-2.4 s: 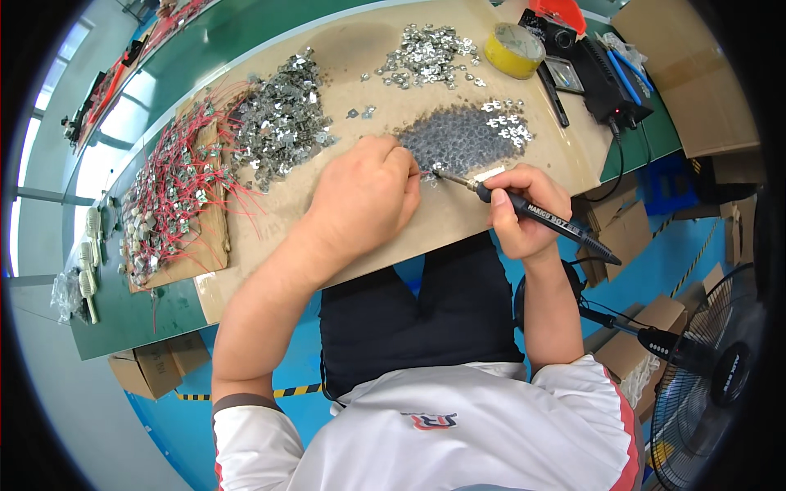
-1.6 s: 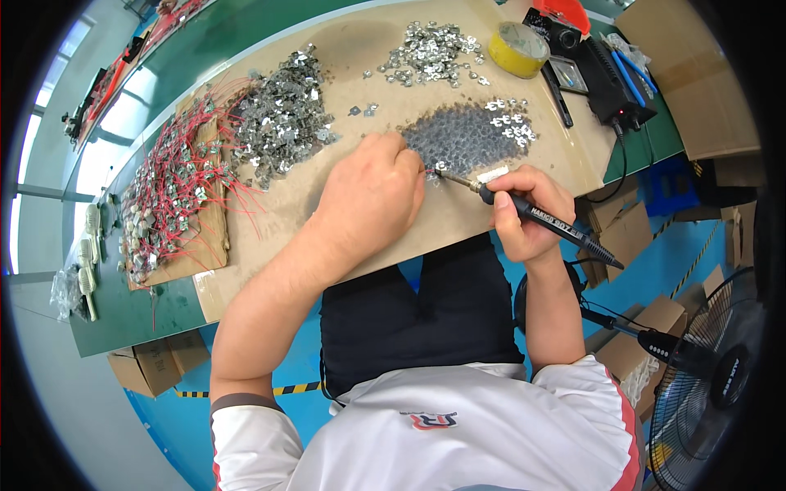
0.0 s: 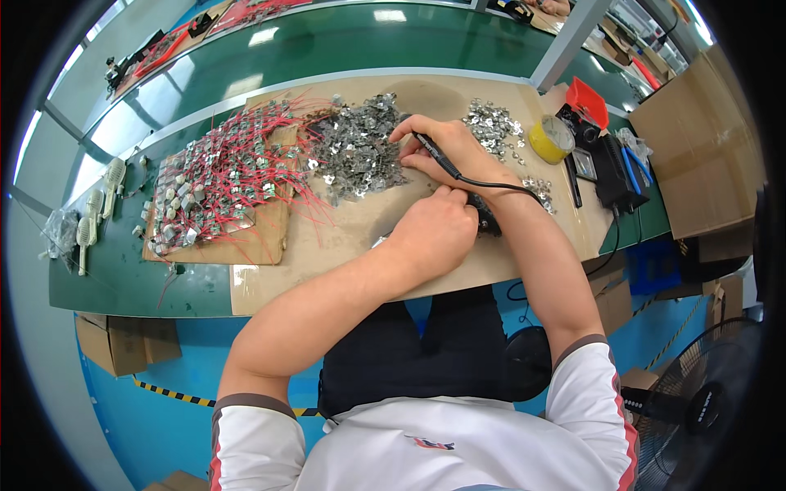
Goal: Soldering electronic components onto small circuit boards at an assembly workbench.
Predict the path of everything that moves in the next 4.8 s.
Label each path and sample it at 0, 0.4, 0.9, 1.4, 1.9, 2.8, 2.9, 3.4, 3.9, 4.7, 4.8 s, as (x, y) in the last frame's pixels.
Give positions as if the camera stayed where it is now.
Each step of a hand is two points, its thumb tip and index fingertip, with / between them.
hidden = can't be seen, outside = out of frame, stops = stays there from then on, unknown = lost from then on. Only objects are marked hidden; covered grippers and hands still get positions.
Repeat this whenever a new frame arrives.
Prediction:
black soldering iron: (432, 150) (518, 188) (513, 212) (526, 214) (506, 212) (499, 214) (501, 217) (514, 212) (509, 217) (513, 228) (529, 223)
small motor with circuit board and red wires: (382, 241) (387, 237) (491, 211) (492, 111) (489, 39) (489, 39) (489, 39) (489, 39) (489, 39) (489, 39) hidden
small motor with circuit board and red wires: hidden hidden hidden hidden hidden hidden (133, 239) (153, 196) (435, 282) (440, 289) (440, 289)
left hand: (460, 231)/(459, 224) (456, 231)/(456, 225) (425, 225)/(410, 209) (402, 122)/(387, 124) (383, 87)/(389, 67) (135, 240)/(129, 237) (129, 237)/(124, 234) (151, 206)/(146, 187) (384, 250)/(378, 234) (430, 184)/(426, 183) (434, 192)/(430, 192)
right hand: (410, 159)/(400, 137) (489, 181)/(490, 160) (487, 210)/(492, 189) (497, 202)/(509, 184) (490, 207)/(488, 189) (487, 210)/(484, 191) (489, 211)/(487, 192) (491, 207)/(493, 186) (484, 212)/(483, 192) (485, 216)/(489, 187) (506, 218)/(513, 189)

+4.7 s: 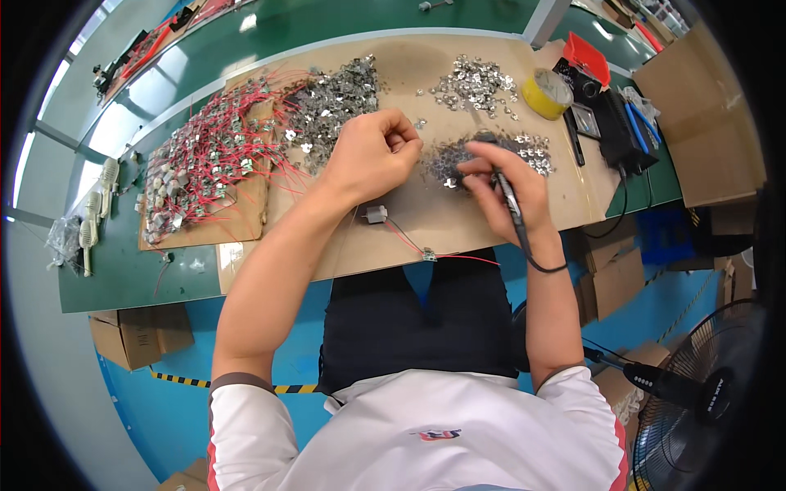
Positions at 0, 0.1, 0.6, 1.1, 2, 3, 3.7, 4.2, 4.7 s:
black soldering iron: (505, 187) (523, 181) (530, 221) (522, 221) (534, 211) (490, 217) (527, 203) (521, 218) (522, 219)
small motor with circuit board and red wires: (429, 254) (429, 254) (429, 254) (429, 254) (429, 254) (432, 216) (430, 207) (432, 212) (433, 212)
thin solder wire: (411, 142) (417, 150) (435, 185) (437, 185) (432, 183) hidden hidden hidden hidden
left hand: (412, 144)/(408, 143) (417, 152)/(413, 152) (418, 180)/(410, 178) (418, 180)/(409, 180) (416, 177)/(411, 178) (438, 215)/(439, 204) (426, 185)/(420, 184) stops
right hand: (475, 175)/(475, 143) (497, 176)/(503, 145) (513, 208)/(508, 197) (505, 208)/(500, 196) (515, 205)/(509, 187) (458, 206)/(463, 188) (505, 203)/(505, 176) (503, 205)/(501, 193) (502, 208)/(500, 196)

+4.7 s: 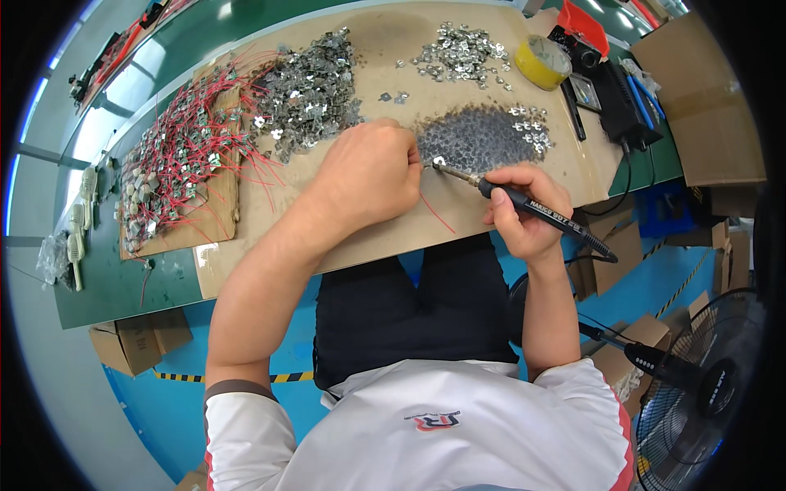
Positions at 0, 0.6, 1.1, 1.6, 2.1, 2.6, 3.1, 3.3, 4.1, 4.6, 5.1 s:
black soldering iron: (521, 201) (521, 201) (589, 165) (573, 151) (426, 71) (574, 162) (517, 177) (513, 177) (569, 182) (550, 213) (545, 212)
small motor with circuit board and red wires: (422, 194) (425, 195) (416, 193) (417, 192) (418, 194) (418, 193) (417, 190) (417, 183) (447, 145) (447, 186) (446, 182)
small silver metal contact: hidden hidden hidden hidden hidden (543, 141) (475, 165) (470, 166) stops
left hand: (410, 165)/(404, 161) (409, 162)/(404, 163) (407, 165)/(403, 165) (408, 165)/(403, 167) (406, 165)/(402, 165) (406, 163)/(403, 165) (406, 162)/(402, 163) (408, 158)/(402, 155) (441, 114)/(435, 110) (437, 165)/(430, 161) (436, 164)/(428, 162)
right hand: (499, 189)/(495, 175) (501, 189)/(496, 175) (573, 142)/(575, 125) (551, 133)/(558, 112) (413, 67)/(401, 43) (550, 145)/(558, 126) (493, 163)/(494, 144) (482, 168)/(481, 146) (548, 164)/(543, 141) (535, 192)/(531, 185) (529, 194)/(525, 189)

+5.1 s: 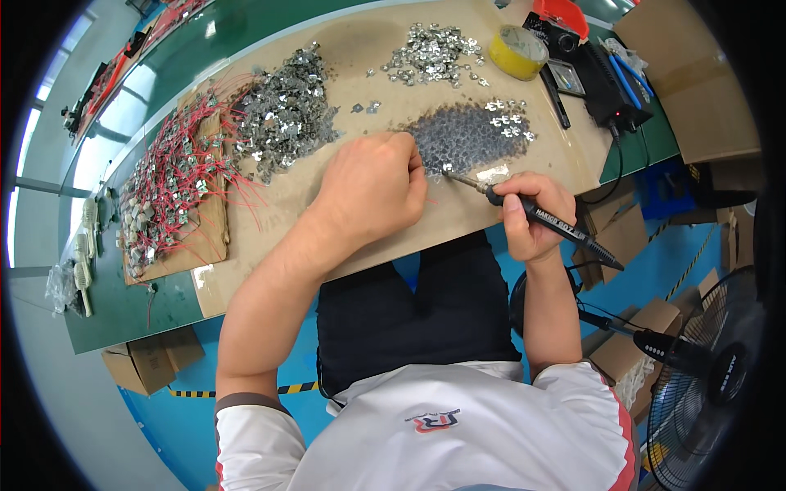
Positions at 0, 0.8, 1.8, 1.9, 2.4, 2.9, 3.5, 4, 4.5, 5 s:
black soldering iron: (529, 209) (531, 210) (538, 207) (536, 208) (535, 209) (534, 210) (529, 211) (528, 212) (539, 203) (397, 66)
small motor with circuit board and red wires: (427, 187) (431, 185) (433, 167) (430, 172) (309, 216) (310, 213) (310, 214) (309, 217) (311, 215) (320, 211)
left hand: (414, 171)/(407, 169) (416, 172)/(409, 171) (422, 170)/(419, 167) (419, 172)/(416, 169) (422, 173)/(416, 172) (423, 174)/(415, 173) (423, 175)/(415, 174) (424, 177)/(414, 175) (425, 173)/(417, 172) (430, 174)/(421, 171)
right hand: (511, 191)/(506, 187) (507, 195)/(503, 190) (516, 190)/(511, 185) (515, 190)/(510, 186) (513, 191)/(509, 186) (514, 189)/(509, 186) (510, 193)/(505, 187) (510, 195)/(504, 190) (522, 192)/(513, 184) (371, 75)/(353, 56)

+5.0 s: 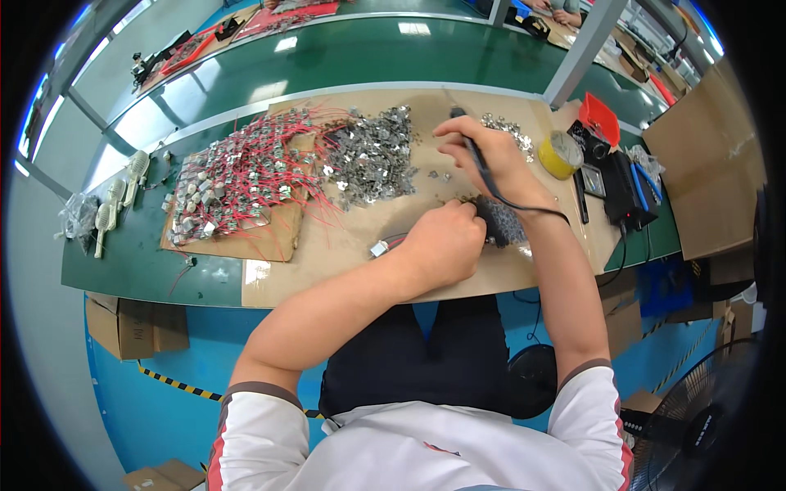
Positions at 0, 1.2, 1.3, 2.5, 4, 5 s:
black soldering iron: (473, 147) (414, 129) (415, 129) (526, 223) (528, 228) (517, 231)
small motor with circuit board and red wires: (382, 247) (358, 245) (356, 244) (407, 229) (431, 55) (431, 55)
left hand: (475, 240)/(468, 236) (470, 240)/(464, 237) (471, 240)/(464, 236) (389, 249)/(380, 242) (175, 203)/(179, 189) (166, 157)/(161, 161)
right hand: (451, 149)/(442, 129) (406, 135)/(398, 114) (405, 136)/(397, 115) (511, 217)/(513, 197) (510, 219)/(508, 201) (503, 225)/(504, 208)

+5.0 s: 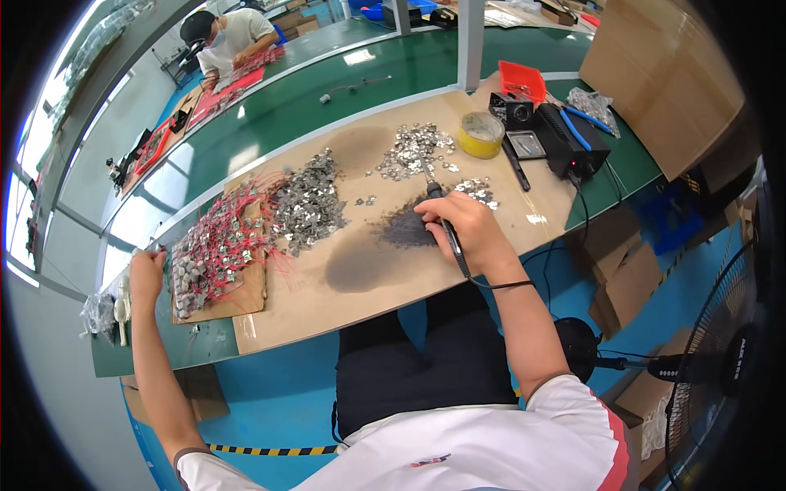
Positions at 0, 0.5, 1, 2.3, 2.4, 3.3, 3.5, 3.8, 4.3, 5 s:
black soldering iron: (447, 226) (457, 219) (434, 237) (491, 251) (487, 253) (480, 254) (480, 255) (481, 254) (490, 251) (496, 243)
small motor with circuit board and red wires: (160, 249) (359, 265) (392, 277) stops
flat silver metal contact plate: hidden (425, 224) (402, 244) stops
thin solder wire: hidden hidden hidden (383, 227) (386, 234) (398, 246) (401, 245) (401, 244) hidden hidden
left hand: (155, 254)/(153, 258) (315, 260)/(311, 245) (339, 236)/(327, 223) (374, 224)/(370, 224) (374, 230)/(373, 229) (383, 241)/(383, 242) (387, 242)/(385, 242) (391, 239)/(387, 237) (319, 271)/(320, 253) (339, 282)/(341, 272)
right hand: (434, 225)/(423, 211) (438, 220)/(428, 204) (420, 239)/(406, 226) (475, 242)/(471, 233) (471, 244)/(468, 235) (462, 247)/(458, 240) (462, 246)/(457, 240) (463, 245)/(459, 240) (474, 242)/(466, 232) (480, 234)/(472, 223)

